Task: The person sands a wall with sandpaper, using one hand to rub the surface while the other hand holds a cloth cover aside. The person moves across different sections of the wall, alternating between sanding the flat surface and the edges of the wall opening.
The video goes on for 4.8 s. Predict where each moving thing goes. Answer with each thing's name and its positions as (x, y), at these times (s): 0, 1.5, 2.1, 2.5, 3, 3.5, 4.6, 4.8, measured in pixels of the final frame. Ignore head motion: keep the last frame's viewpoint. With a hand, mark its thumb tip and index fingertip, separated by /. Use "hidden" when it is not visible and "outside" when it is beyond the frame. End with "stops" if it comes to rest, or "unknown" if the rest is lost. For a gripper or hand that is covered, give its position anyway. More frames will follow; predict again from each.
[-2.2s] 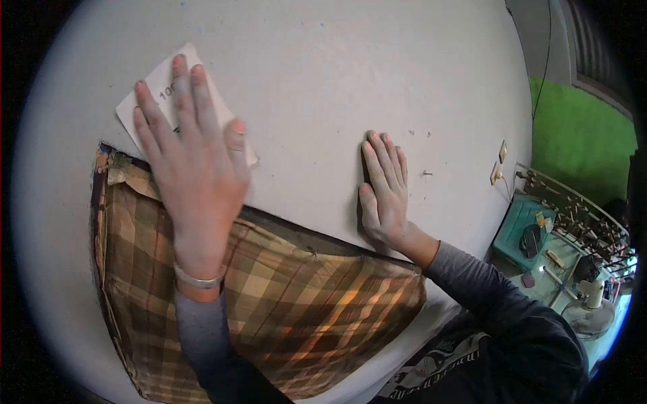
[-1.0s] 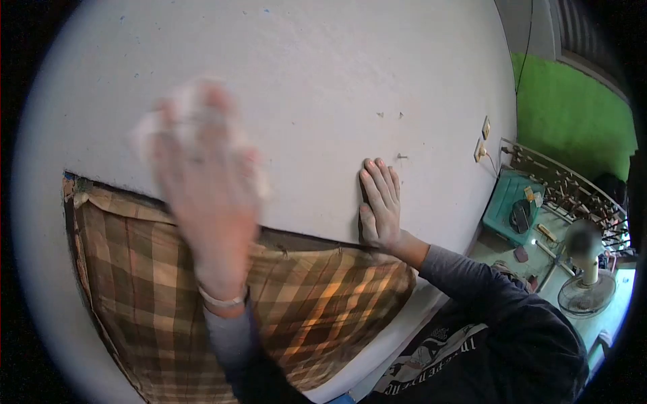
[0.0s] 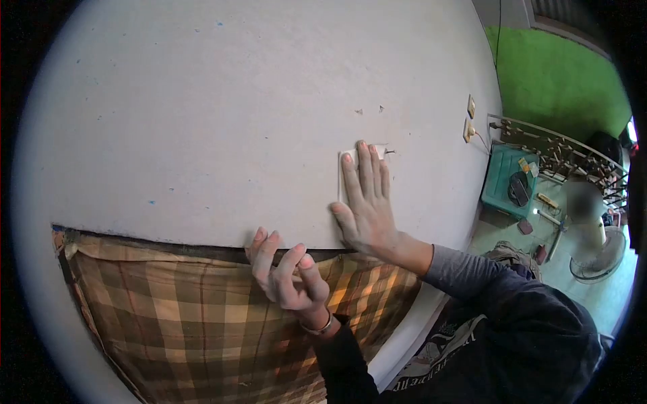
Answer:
white folded sandpaper sheet: (362, 177) (379, 205) (356, 192) (393, 206) (384, 210) (386, 216) (304, 199) (390, 210)
left hand: (303, 263)/(287, 246) (300, 301)/(311, 275) (292, 313)/(307, 286) (299, 319)/(315, 281) (297, 330)/(316, 289) (301, 325)/(316, 283) (293, 329)/(314, 290) (289, 334)/(312, 295)
right hand: (324, 208)/(338, 152) (354, 214)/(369, 170) (323, 206)/(344, 159) (363, 204)/(384, 168) (363, 223)/(377, 181) (367, 214)/(381, 184) (271, 245)/(268, 184) (360, 227)/(373, 181)

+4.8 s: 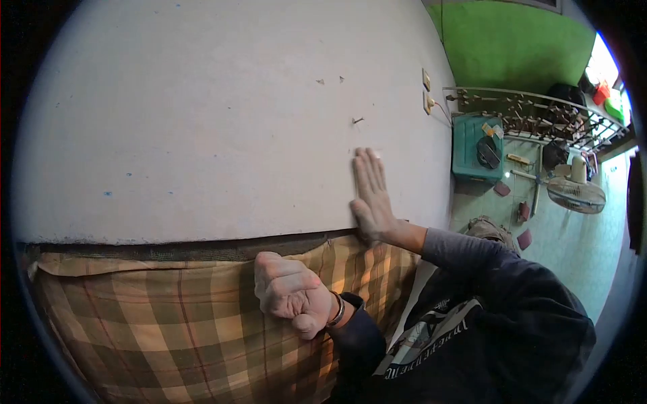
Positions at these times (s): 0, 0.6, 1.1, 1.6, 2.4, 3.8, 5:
white folded sandpaper sheet: (371, 177) (324, 150) (304, 138) (302, 144) (360, 173) (373, 190) (297, 181)
left hand: (294, 332)/(310, 281) (281, 303)/(285, 259) (297, 310)/(299, 259) (324, 283)/(304, 247) (318, 285)/(312, 257) (318, 305)/(317, 271) (299, 293)/(309, 271)
right hand: (343, 201)/(346, 151) (294, 201)/(300, 131) (279, 193)/(280, 124) (282, 202)/(275, 136) (342, 202)/(343, 153) (349, 199)/(353, 159) (283, 210)/(284, 153)

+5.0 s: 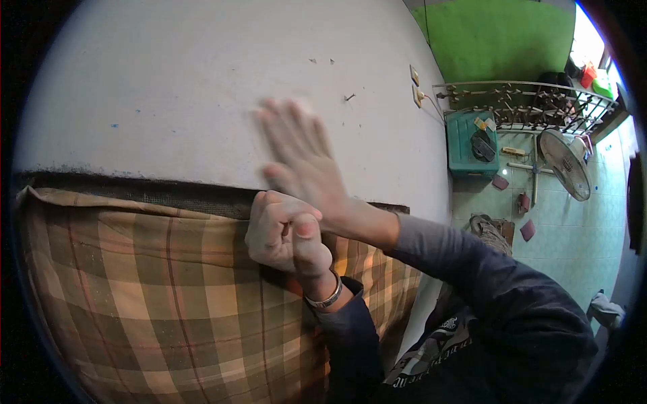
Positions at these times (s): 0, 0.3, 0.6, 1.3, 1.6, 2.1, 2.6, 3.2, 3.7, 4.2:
white folded sandpaper sheet: (293, 136) (363, 175) (280, 134) (353, 145) (314, 126) (329, 132) (306, 120) (361, 173) (363, 176) (370, 179)
left hand: (294, 218)/(306, 216) (231, 214)/(238, 200) (205, 124)/(187, 112) (181, 128)/(195, 90) (184, 120)/(205, 102) (201, 124)/(210, 110) (203, 128)/(211, 111) (199, 132)/(219, 112) (242, 222)/(203, 197) (296, 219)/(283, 194)
right hand: (280, 167)/(281, 110) (341, 176)/(341, 135) (279, 161)/(271, 108) (334, 173)/(329, 133) (302, 162)/(287, 119) (321, 168)/(303, 129) (297, 159)/(280, 113) (342, 198)/(336, 158) (349, 196)/(334, 162) (357, 191)/(344, 157)

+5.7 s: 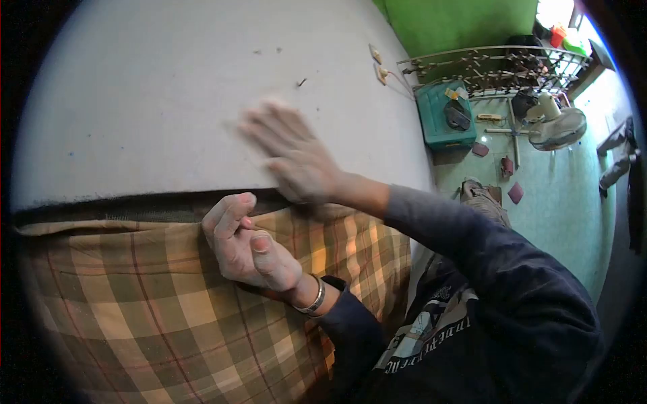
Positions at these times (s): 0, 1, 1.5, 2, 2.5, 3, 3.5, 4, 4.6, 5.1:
white folded sandpaper sheet: (275, 136) (244, 122) (253, 133) (297, 151) (350, 148) (330, 146) (320, 147) (244, 117) (316, 143) (304, 133)
left hand: (252, 237)/(241, 190) (179, 216)/(146, 182) (185, 195)/(166, 169) (189, 171)/(180, 147) (194, 178)/(187, 145) (189, 220)/(167, 169) (186, 222)/(170, 171) (190, 211)/(172, 175) (201, 195)/(211, 167) (98, 144)/(86, 128)
right hand: (272, 163)/(251, 123) (243, 166)/(232, 111) (259, 178)/(246, 124) (297, 173)/(289, 131) (334, 155)/(338, 123) (312, 159)/(302, 118) (311, 169)/(290, 130) (251, 164)/(223, 119) (299, 187)/(276, 149) (285, 176)/(258, 143)

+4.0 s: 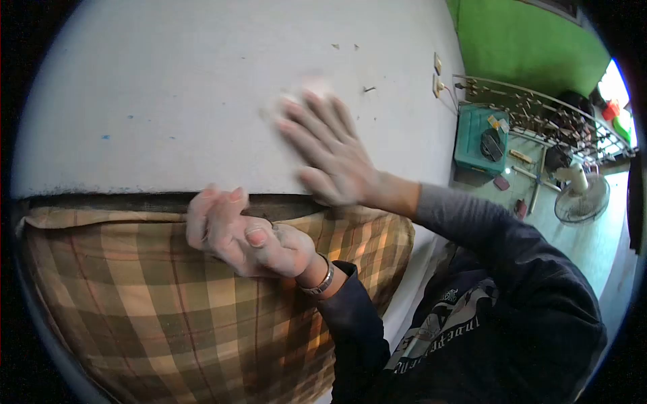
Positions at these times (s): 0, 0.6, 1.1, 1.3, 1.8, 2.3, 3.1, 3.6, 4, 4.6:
white folded sandpaper sheet: (308, 121) (367, 159) (359, 149) (321, 127) (345, 138) (328, 122) (329, 136) (386, 160) (409, 176) (410, 179)
left hand: (250, 233)/(229, 184) (266, 225)/(271, 181) (150, 161)/(127, 122) (129, 131)/(118, 74) (118, 149)/(117, 90) (43, 170)/(31, 140) (285, 155)/(281, 97) (303, 181)/(310, 131) (305, 185)/(312, 141) (331, 216)/(326, 170)
right hand: (303, 171)/(285, 117) (338, 196)/(326, 153) (330, 185)/(312, 145) (304, 177)/(275, 133) (324, 177)/(301, 138) (288, 162)/(262, 118) (322, 173)/(308, 132) (368, 178)/(368, 144) (403, 169)/(409, 153) (405, 170)/(411, 155)

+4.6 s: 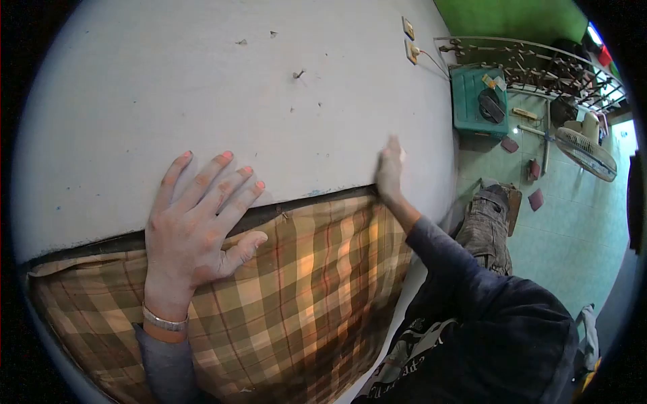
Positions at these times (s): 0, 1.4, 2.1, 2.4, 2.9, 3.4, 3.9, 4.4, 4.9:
white folded sandpaper sheet: (393, 160) (155, 134) (73, 65) (62, 55) hidden hidden hidden hidden hidden
left hand: (263, 231)/(249, 181) (86, 242)/(57, 195) unknown
right hand: (385, 151)/(392, 133) (162, 203)/(131, 159) (80, 105)/(60, 72) unknown

